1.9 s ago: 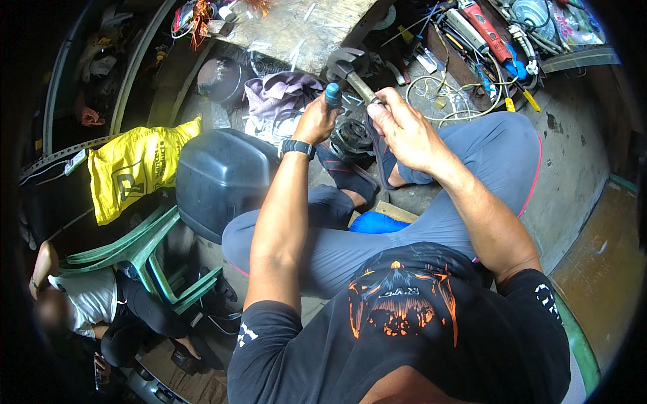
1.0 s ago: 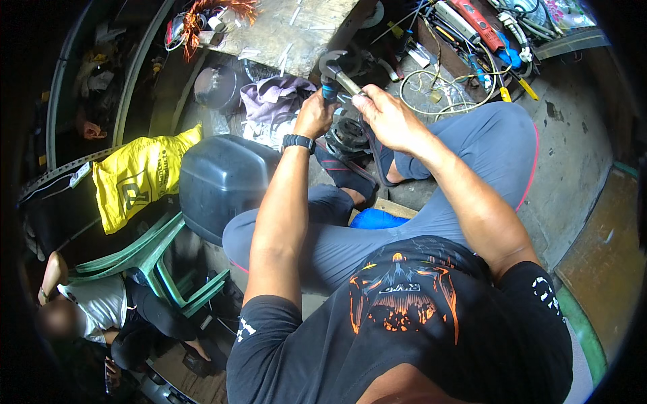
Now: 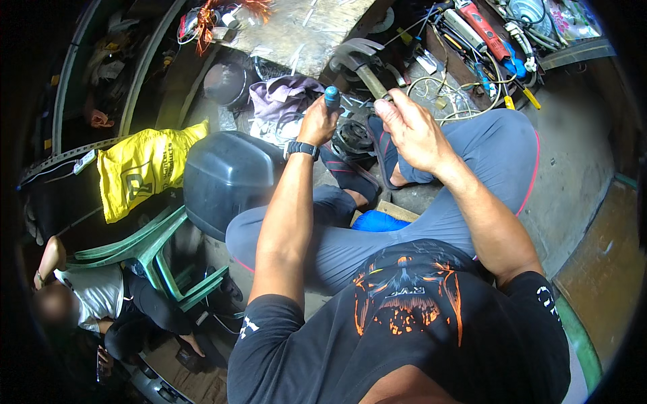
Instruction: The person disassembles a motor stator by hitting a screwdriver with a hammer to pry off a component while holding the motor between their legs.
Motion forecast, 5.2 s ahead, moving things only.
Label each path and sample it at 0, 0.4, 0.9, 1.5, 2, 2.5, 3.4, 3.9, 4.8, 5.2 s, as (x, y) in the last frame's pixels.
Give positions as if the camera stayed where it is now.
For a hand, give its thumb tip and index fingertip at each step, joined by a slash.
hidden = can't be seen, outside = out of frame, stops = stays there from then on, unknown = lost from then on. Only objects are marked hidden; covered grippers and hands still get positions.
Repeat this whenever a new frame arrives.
claw hammer: (371, 81) (354, 79) (354, 53) (323, 58) (340, 75) (339, 109) (362, 85) (357, 91) (360, 89) (383, 74)
blue-handled screwdriver: (332, 103) (336, 101) (320, 113) (314, 118) (319, 111) (320, 127) (339, 102) (342, 102) (337, 96) (334, 97)
left hand: (340, 111)/(336, 96) (338, 111)/(338, 97) (327, 119)/(327, 109) (325, 120)/(324, 114) (324, 120)/(326, 110) (326, 126)/(327, 117) (343, 112)/(341, 98) (347, 107)/(340, 97) (342, 105)/(336, 91) (341, 108)/(334, 92)
right hand: (378, 103)/(389, 107) (359, 93)/(373, 101) (360, 81)/(377, 83) (328, 95)/(340, 85) (346, 100)/(364, 99) (347, 119)/(362, 116) (371, 102)/(378, 100) (367, 102)/(375, 103) (370, 111)/(379, 112) (385, 93)/(394, 98)

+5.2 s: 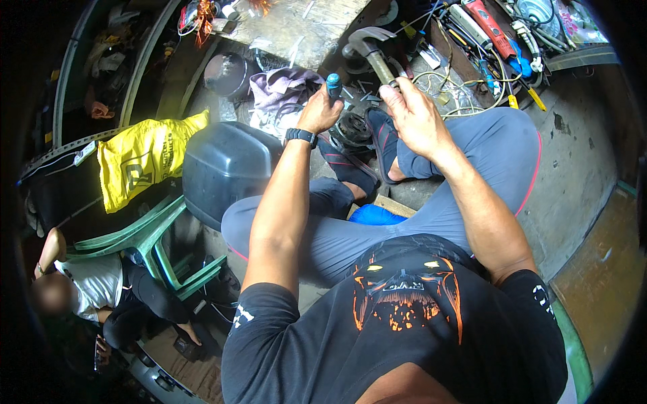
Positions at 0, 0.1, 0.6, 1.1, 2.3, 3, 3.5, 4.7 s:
claw hammer: (381, 69) (373, 70) (355, 82) (356, 82) (351, 77) (354, 76) (389, 47) (404, 54)
blue-handled screwdriver: (334, 90) (333, 90) (337, 93) (337, 90) (336, 91) (339, 89) (350, 82) (345, 88)
right hand: (383, 88)/(392, 93) (377, 90)/(388, 93) (360, 97)/(373, 98) (361, 92)/(374, 94) (359, 91)/(372, 93) (360, 88)/(373, 89) (380, 67)/(391, 76) (380, 80)/(386, 78)

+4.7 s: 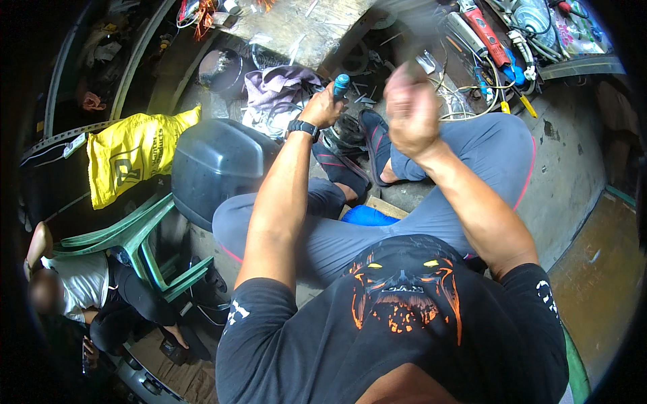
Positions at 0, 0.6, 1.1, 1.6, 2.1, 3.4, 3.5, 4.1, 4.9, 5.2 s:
claw hammer: (406, 57) (370, 78) (336, 92) (335, 85) (352, 84) (385, 73) (384, 74) (397, 56) (385, 82) (378, 80)
blue-handled screwdriver: (340, 90) (327, 98) (319, 103) (320, 105) (341, 94) (348, 93) (347, 93) (353, 86) (342, 90) (345, 88)
left hand: (342, 102)/(337, 83) (333, 109)/(328, 91) (330, 110)/(326, 102) (332, 111)/(325, 99) (348, 104)/(342, 95) (352, 105)/(343, 97) (352, 104)/(344, 97) stops
right hand: (382, 81)/(387, 80) (372, 98)/(382, 103) (338, 110)/(350, 108) (343, 105)/(355, 99) (360, 101)/(370, 102) (382, 95)/(383, 103) (382, 94)/(384, 103) (399, 69)/(391, 81) (385, 98)/(389, 110) (378, 96)/(386, 103)

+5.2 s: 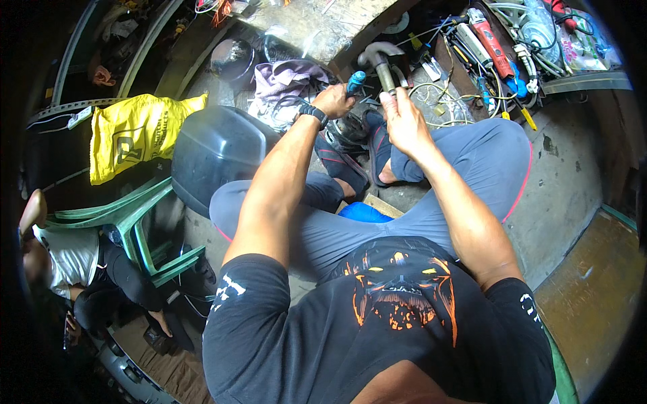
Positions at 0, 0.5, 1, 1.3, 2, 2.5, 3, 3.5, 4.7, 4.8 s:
claw hammer: (386, 79) (369, 100) (390, 75) (386, 75) (356, 99) (336, 81) (322, 88) (355, 69) (393, 60) (385, 64)
blue-handled screwdriver: (353, 87) (351, 99) (345, 91) (346, 91) (335, 100) (319, 109) (314, 117) (320, 99) (352, 83) (351, 81)
left hand: (355, 99)/(351, 92) (354, 100)/(348, 95) (351, 103)/(346, 96) (350, 103)/(345, 95) (344, 108)/(343, 105) (337, 110)/(333, 109) (336, 115)/(332, 111) (332, 108)/(325, 96) (354, 95)/(349, 86) (353, 94)/(350, 85)
right hand: (386, 93)/(392, 101) (376, 109)/(380, 118) (389, 94)/(390, 107) (390, 91)/(394, 101) (367, 106)/(376, 106) (343, 103)/(357, 99) (334, 110)/(346, 101) (358, 90)/(368, 86) (387, 73)/(393, 75) (382, 78)/(390, 78)

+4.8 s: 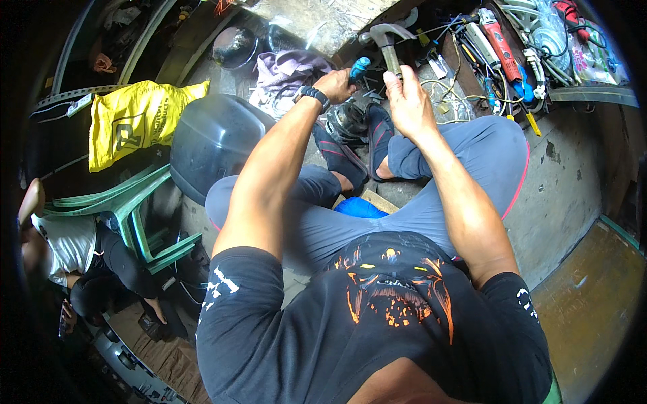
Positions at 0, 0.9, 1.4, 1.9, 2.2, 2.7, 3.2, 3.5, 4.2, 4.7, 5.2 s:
claw hammer: (391, 60) (405, 45) (403, 43) (378, 56) (360, 72) (325, 91) (345, 77) (366, 82) (379, 78) (383, 75) (378, 86)
blue-handled screwdriver: (356, 74) (338, 81) (340, 81) (327, 89) (323, 91) (317, 101) (317, 90) (335, 85) (357, 83) (360, 81) (357, 88)
left hand: (357, 87)/(354, 78) (345, 91)/(342, 85) (347, 92)/(344, 85) (338, 97)/(336, 90) (337, 100)/(334, 93) (333, 108)/(332, 101) (330, 99)/(325, 91) (339, 98)/(339, 86) (364, 92)/(362, 84) (364, 94)/(362, 85) (358, 95)/(357, 87)
right hand: (387, 74)/(395, 75) (392, 62)/(398, 66) (386, 69)/(395, 67) (372, 72)/(380, 73) (358, 91)/(368, 83) (326, 106)/(330, 93) (349, 95)/(357, 87) (368, 98)/(377, 93) (380, 87)/(389, 89) (383, 88)/(391, 88) (380, 92)/(389, 92)

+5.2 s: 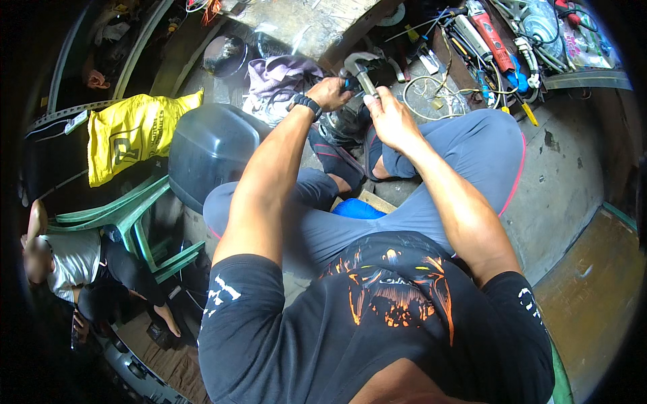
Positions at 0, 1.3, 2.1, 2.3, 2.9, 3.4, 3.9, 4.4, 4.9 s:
claw hammer: (367, 85) (374, 70) (329, 72) (333, 83) (339, 61) (375, 56) (408, 49) (428, 44) (431, 50)
blue-handled screwdriver: (349, 88) (316, 89) (312, 91) (323, 86) (321, 93) (292, 94) (287, 91) (304, 111) (316, 118)
left hand: (350, 95)/(349, 87) (328, 96)/(327, 92) (322, 100)/(323, 94) (331, 96)/(332, 90) (332, 101)/(331, 94) (313, 98)/(306, 91) (302, 97)/(296, 94) (318, 120)/(310, 128) (325, 128)/(320, 123)
right hand: (370, 91)/(379, 90) (368, 85)/(379, 83) (335, 90)/(347, 82) (337, 95)/(347, 89) (343, 80)/(352, 73) (370, 80)/(379, 79) (413, 58)/(397, 61) (428, 54)/(412, 54) (436, 59)/(414, 55)

